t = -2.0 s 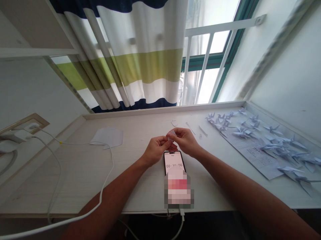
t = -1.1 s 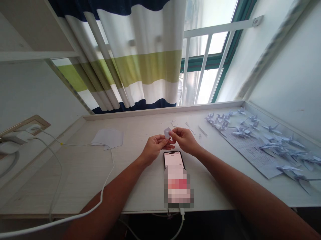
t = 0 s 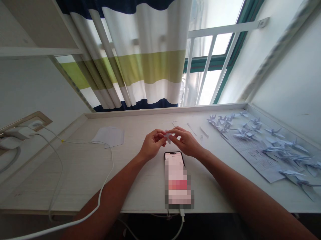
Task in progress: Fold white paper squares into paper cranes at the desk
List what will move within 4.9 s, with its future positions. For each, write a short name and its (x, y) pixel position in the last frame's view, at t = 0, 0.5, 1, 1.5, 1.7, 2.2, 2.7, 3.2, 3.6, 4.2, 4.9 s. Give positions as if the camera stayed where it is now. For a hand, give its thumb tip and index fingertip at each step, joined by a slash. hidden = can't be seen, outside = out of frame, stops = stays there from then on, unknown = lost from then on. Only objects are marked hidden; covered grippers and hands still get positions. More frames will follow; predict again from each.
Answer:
right hand: (169, 136)/(165, 134) (169, 135)/(170, 132) (169, 135)/(168, 135) (169, 136)/(171, 134) (168, 137)/(170, 134) (169, 135)/(169, 138) (168, 139)/(167, 131) (167, 139)/(166, 137) (169, 136)/(167, 135) (167, 142)/(162, 140) (169, 139)/(167, 141)

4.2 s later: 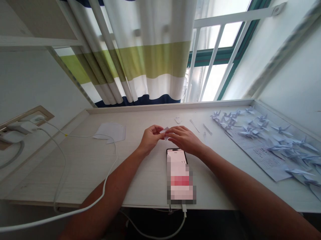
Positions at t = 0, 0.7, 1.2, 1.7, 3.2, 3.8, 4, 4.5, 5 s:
small folded white paper: (165, 132) (168, 131) (170, 133) (170, 138) (168, 135) (167, 136) (166, 136) (166, 136) (165, 133)
left hand: (168, 133)/(164, 129) (170, 137)/(170, 126) (172, 138)/(171, 131) (171, 134)/(169, 136) (166, 135)/(168, 136) (162, 137)/(163, 138) (163, 138)/(164, 138) (161, 136)/(162, 137) (166, 135)/(164, 135)
right hand: (170, 139)/(164, 137) (172, 136)/(170, 138) (173, 128)/(174, 131) (172, 134)/(170, 136) (173, 137)/(168, 138) (172, 136)/(168, 136) (172, 135)/(169, 136) (172, 137)/(169, 138) (169, 138)/(166, 136)

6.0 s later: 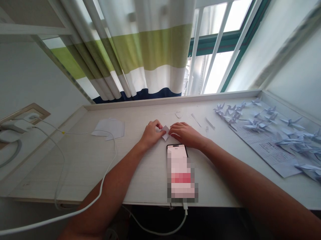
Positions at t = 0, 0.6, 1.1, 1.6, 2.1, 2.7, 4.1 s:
left hand: (165, 131)/(161, 130) (170, 135)/(169, 135) (167, 140)/(170, 138) (165, 138)/(166, 138) (165, 136)/(164, 138) (165, 139)/(166, 140) (171, 136)/(166, 135)

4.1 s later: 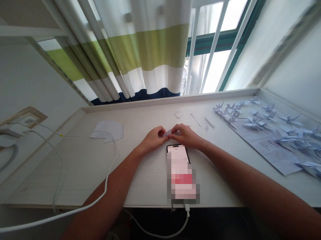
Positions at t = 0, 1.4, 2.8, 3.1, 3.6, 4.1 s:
small folded white paper: (169, 133) (170, 135) (171, 125) (169, 128) (170, 130) (170, 131)
left hand: (171, 137)/(166, 136) (176, 137)/(172, 137) (170, 128)/(170, 126) (172, 129)/(171, 130) (174, 132)/(171, 129) (174, 131)/(170, 128)
right hand: (169, 135)/(171, 136) (176, 121)/(173, 130) (172, 123)/(173, 129) (170, 128)/(169, 126) (172, 128)/(171, 129) (171, 126)/(171, 125)

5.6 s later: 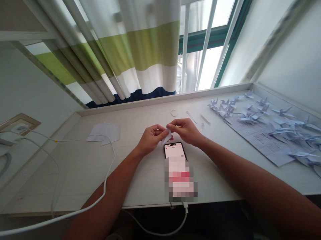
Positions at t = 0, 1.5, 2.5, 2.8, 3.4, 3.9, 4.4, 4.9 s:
small folded white paper: (167, 135) (166, 135) (168, 129) (167, 126) (167, 125) (162, 126) (162, 127) (163, 129)
left hand: (170, 131)/(167, 132) (169, 131)/(166, 132) (172, 133)/(172, 133) (169, 129)/(169, 130) (169, 129)/(167, 127) (163, 123)/(163, 123) (166, 126)/(162, 127) (166, 127)/(164, 125)
right hand: (166, 126)/(167, 131) (167, 124)/(168, 131) (167, 121)/(170, 128) (169, 119)/(170, 123) (168, 124)/(169, 113) (166, 128)/(160, 125) (164, 128)/(166, 130) (164, 127)/(163, 124)

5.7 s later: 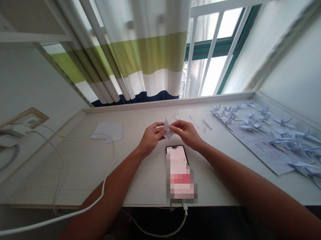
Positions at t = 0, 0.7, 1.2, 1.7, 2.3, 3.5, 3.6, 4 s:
left hand: (169, 128)/(166, 124) (169, 128)/(167, 125) (169, 128)/(165, 125) (171, 133)/(170, 127) (164, 136)/(169, 128) (171, 135)/(171, 132) (170, 135)/(170, 131) (174, 137)/(172, 132)
right hand: (170, 126)/(170, 127) (169, 129)/(167, 128) (169, 129)/(169, 125) (171, 127)/(170, 127) (170, 137)/(165, 138) (168, 133)/(170, 131) (167, 137)/(168, 134) (171, 134)/(172, 137)

